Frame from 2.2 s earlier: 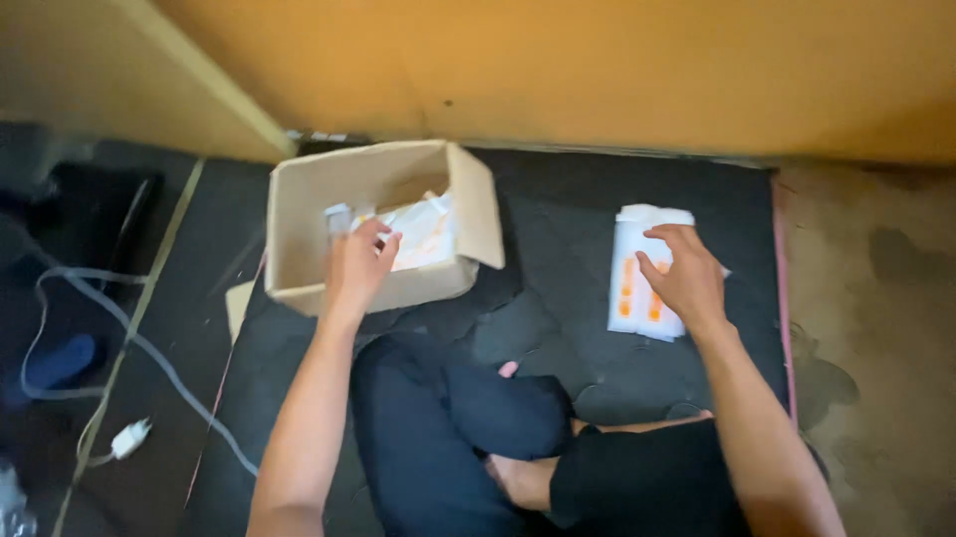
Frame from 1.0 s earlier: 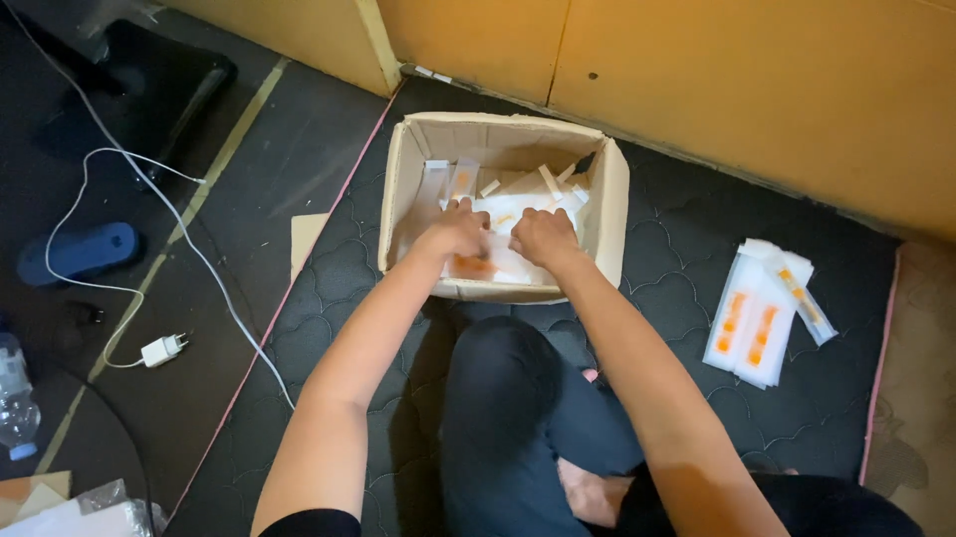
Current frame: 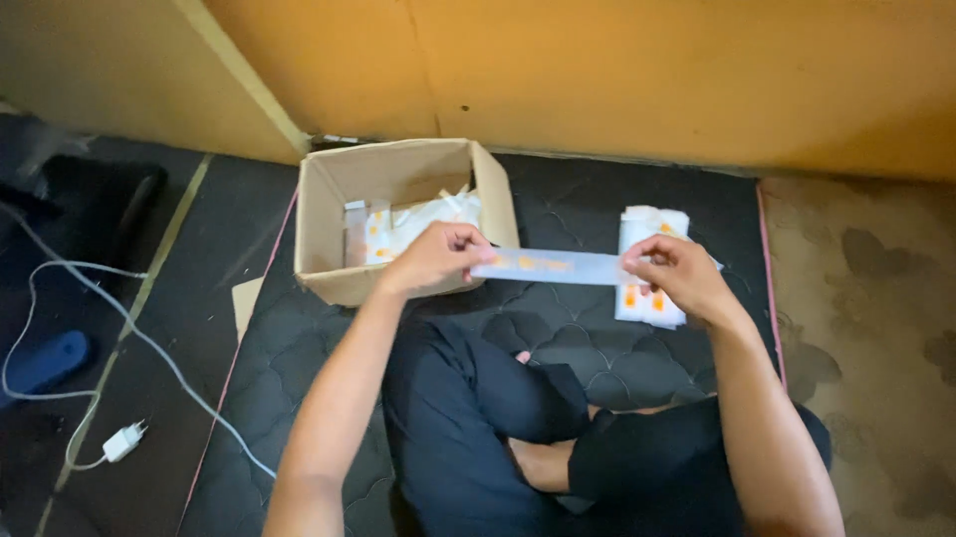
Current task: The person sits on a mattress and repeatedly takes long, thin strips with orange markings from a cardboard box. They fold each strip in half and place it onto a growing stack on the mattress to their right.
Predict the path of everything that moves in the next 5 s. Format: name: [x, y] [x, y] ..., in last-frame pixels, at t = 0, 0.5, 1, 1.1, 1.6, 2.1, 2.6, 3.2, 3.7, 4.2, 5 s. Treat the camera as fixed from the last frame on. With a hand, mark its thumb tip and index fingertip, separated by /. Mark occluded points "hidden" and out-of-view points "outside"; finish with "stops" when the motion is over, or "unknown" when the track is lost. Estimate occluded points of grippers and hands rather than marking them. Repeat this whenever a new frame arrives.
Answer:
translucent strip with orange markings: [553, 267] [625, 324] [612, 320] [610, 316] [612, 307] [619, 302] [617, 306] [617, 311] [618, 311] [620, 314] [611, 345]
left hand: [491, 257]/[493, 253] [554, 306]/[557, 308] [537, 300]/[542, 305] [536, 298]/[539, 301] [545, 287]/[547, 283] [546, 291]/[548, 281] [542, 291]/[544, 290] [545, 295]/[550, 293] [546, 295]/[551, 294] [547, 309]/[552, 306] [604, 418]/[596, 419]
right hand: [626, 269]/[624, 257] [698, 327]/[695, 321] [681, 327]/[677, 323] [678, 324]/[674, 322] [695, 308]/[681, 312] [680, 322]/[682, 299] [682, 324]/[680, 315] [683, 328]/[677, 321] [685, 328]/[680, 319] [685, 323]/[683, 320] [620, 281]/[642, 274]

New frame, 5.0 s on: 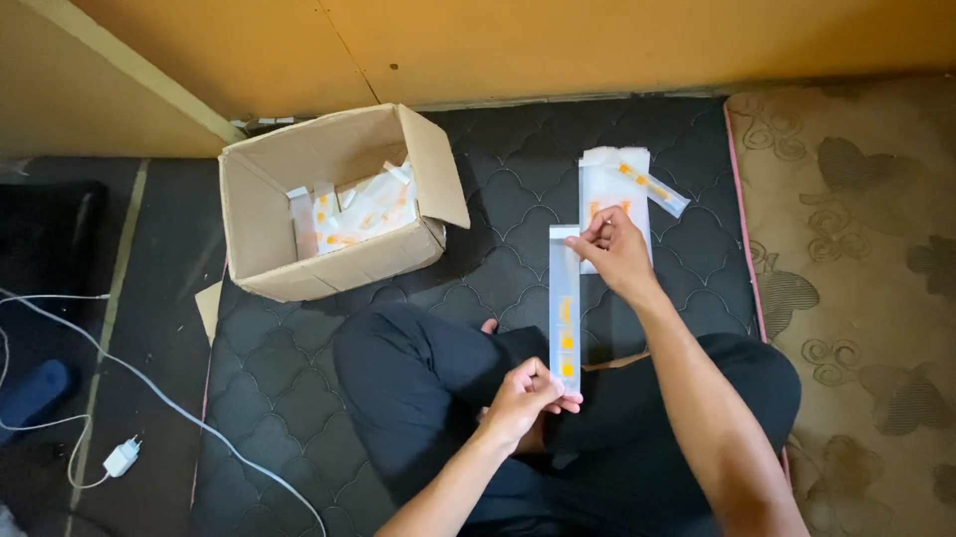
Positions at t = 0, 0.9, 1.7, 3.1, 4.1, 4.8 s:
translucent strip with orange markings: [565, 310] [569, 317] [560, 300] [549, 316] [576, 268] [572, 287]
left hand: [565, 384]/[557, 386] [565, 395]/[556, 379] [557, 257]/[563, 250] [560, 242]/[558, 244] [497, 251]/[499, 244] [494, 290]/[493, 287]
right hand: [567, 241]/[590, 231] [575, 248]/[588, 248] [563, 355]/[562, 360] [529, 383]/[537, 390] [639, 282]/[638, 281] [639, 281]/[639, 282]

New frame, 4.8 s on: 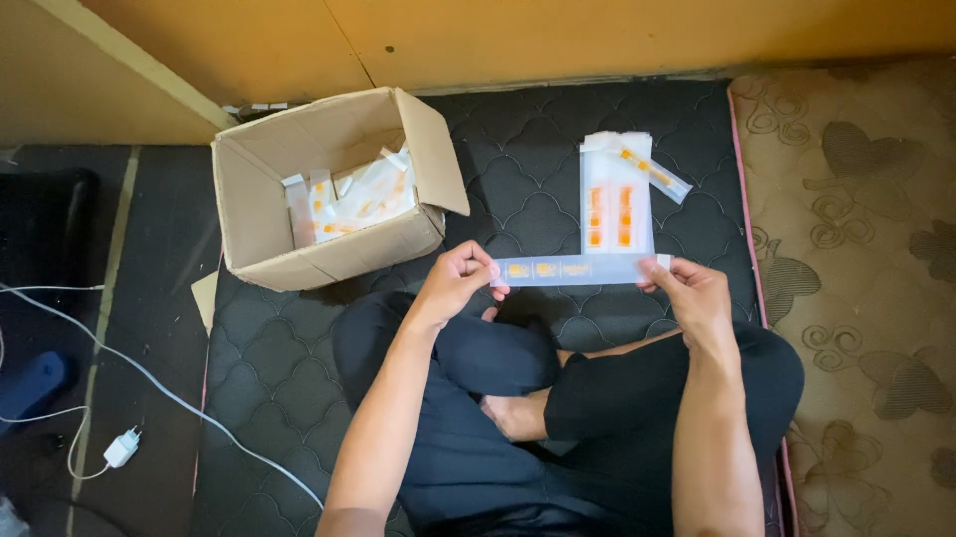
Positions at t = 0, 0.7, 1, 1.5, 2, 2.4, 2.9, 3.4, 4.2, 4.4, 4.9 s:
translucent strip with orange markings: [577, 270] [575, 269] [575, 267] [572, 256] [571, 263] [564, 262] [564, 261] [573, 266] [567, 291] [567, 292] [571, 263]
left hand: [498, 273]/[496, 270] [494, 274]/[494, 268] [492, 265]/[499, 261] [485, 261]/[502, 253] [496, 266]/[498, 258] [493, 266]/[498, 260] [494, 266]/[497, 260] [505, 306]/[506, 303] [571, 374]/[564, 349] [570, 373]/[566, 351] [567, 345]/[575, 328]
right hand: [644, 263]/[643, 264] [638, 267]/[638, 268] [643, 264]/[640, 266] [644, 262]/[644, 250] [632, 267]/[651, 232] [628, 267]/[647, 235] [628, 267]/[648, 235] [629, 233]/[651, 201] [568, 220]/[579, 189] [568, 220]/[578, 190] [582, 197]/[596, 158]

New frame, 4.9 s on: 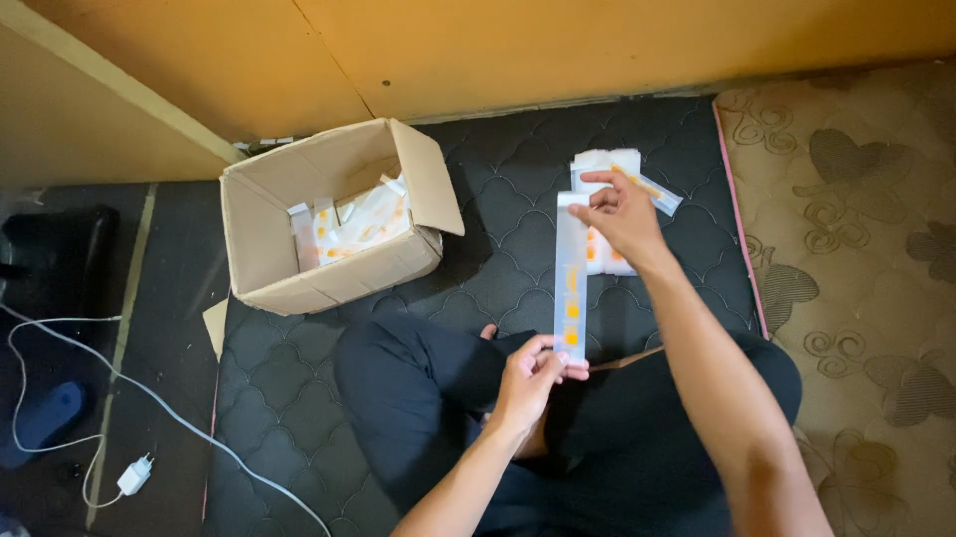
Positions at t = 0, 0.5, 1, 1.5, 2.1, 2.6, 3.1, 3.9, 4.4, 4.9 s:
translucent strip with orange markings: [571, 279] [589, 229] [584, 229] [573, 229] [574, 224] stops
translucent strip with orange markings: hidden hidden hidden hidden hidden hidden hidden [364, 232] [340, 206] [425, 244]
narrow clear strip with orange markings: [650, 188] [635, 186] [624, 185] [604, 180] [608, 182] [625, 182] stops
left hand: [565, 358]/[572, 341] [592, 286]/[599, 274] [593, 271]/[593, 264] [598, 270]/[598, 265] [592, 266]/[583, 274] [352, 215]/[358, 210] [372, 272]/[365, 249] [342, 238]/[349, 235] [343, 234]/[334, 198] [371, 251]/[377, 252]
right hand: [573, 213]/[584, 176] [620, 165]/[632, 150] [639, 209]/[645, 192] [630, 195]/[631, 172] [623, 186]/[631, 171] [465, 210]/[464, 196] [414, 253]/[410, 242] [385, 227]/[388, 225] [366, 207]/[371, 209] [473, 233]/[473, 229]

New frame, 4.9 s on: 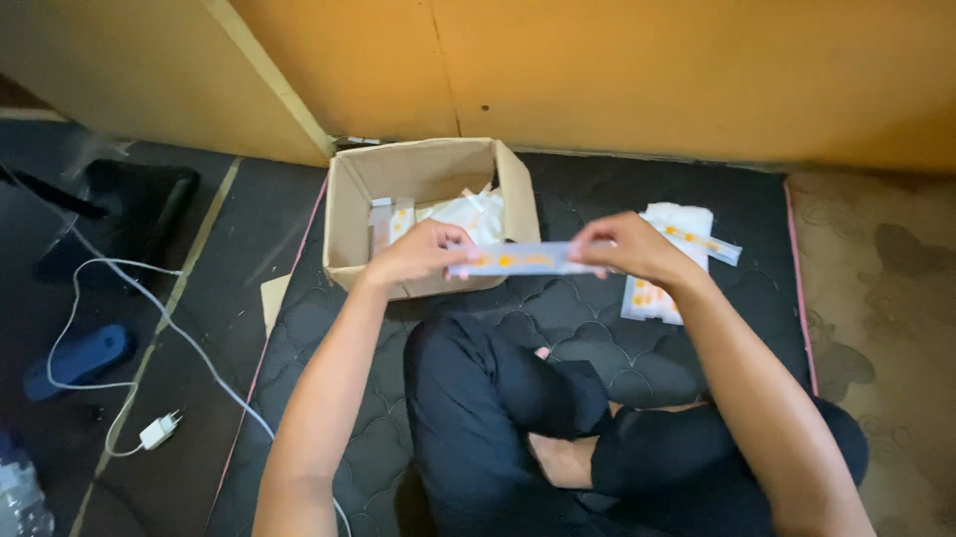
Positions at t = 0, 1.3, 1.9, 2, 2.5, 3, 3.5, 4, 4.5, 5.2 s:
translucent strip with orange markings: [526, 260] [637, 318] [644, 315] [643, 312] [641, 316] [638, 315] [637, 314] [638, 313] [642, 322] [638, 314]
left hand: [474, 257]/[478, 258] [572, 296]/[578, 297] [570, 297]/[579, 298] [570, 291]/[576, 299] [572, 309]/[576, 278] [567, 295]/[576, 298] [567, 293]/[574, 295] stops
right hand: [576, 258]/[573, 254] [711, 332]/[715, 324] [719, 327]/[715, 321] [733, 323]/[718, 321] [708, 336]/[720, 306] [710, 332]/[714, 324] [709, 330]/[710, 326] [719, 324]/[714, 319] [568, 305]/[551, 318] [703, 313]/[686, 346]

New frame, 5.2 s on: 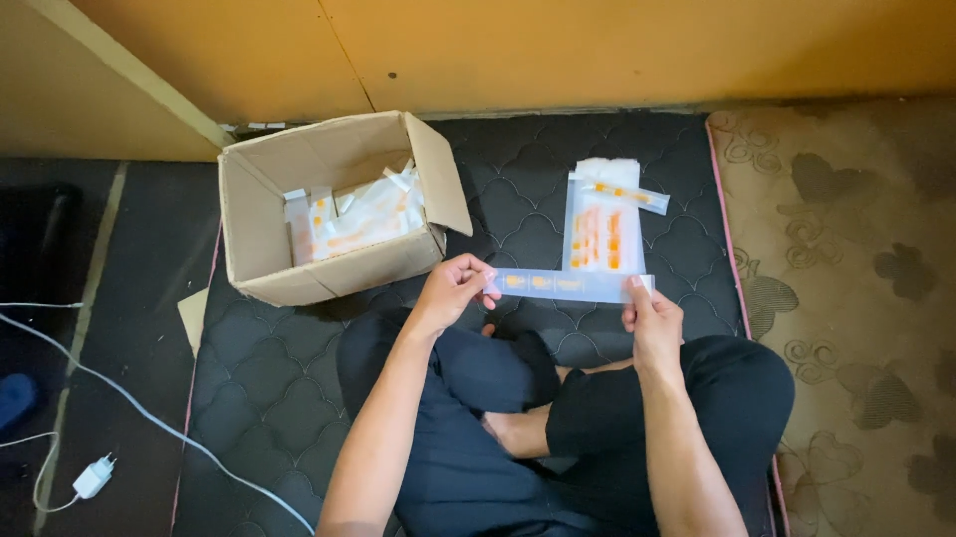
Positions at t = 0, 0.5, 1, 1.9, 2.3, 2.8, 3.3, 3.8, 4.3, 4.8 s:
translucent strip with orange markings: [569, 285] [568, 277] [569, 283] [547, 291] [546, 298] [555, 313] [553, 317] [546, 305] [554, 303] [575, 312]
left hand: [490, 275]/[497, 274] [490, 269]/[500, 267] [492, 278]/[497, 252] [553, 307]/[557, 301] [558, 262]/[582, 285] [571, 225]/[594, 246] [576, 231]/[597, 253] [540, 220]/[562, 234] [475, 294]/[490, 297] [523, 312]/[528, 302]
right hand: [632, 274]/[619, 309] [653, 284]/[636, 277] [629, 290]/[647, 267] [565, 325]/[560, 316] [542, 362]/[542, 365] [545, 389]/[547, 396] [541, 391]/[542, 398] [561, 378]/[558, 383] [628, 308]/[628, 310] [529, 304]/[522, 314]

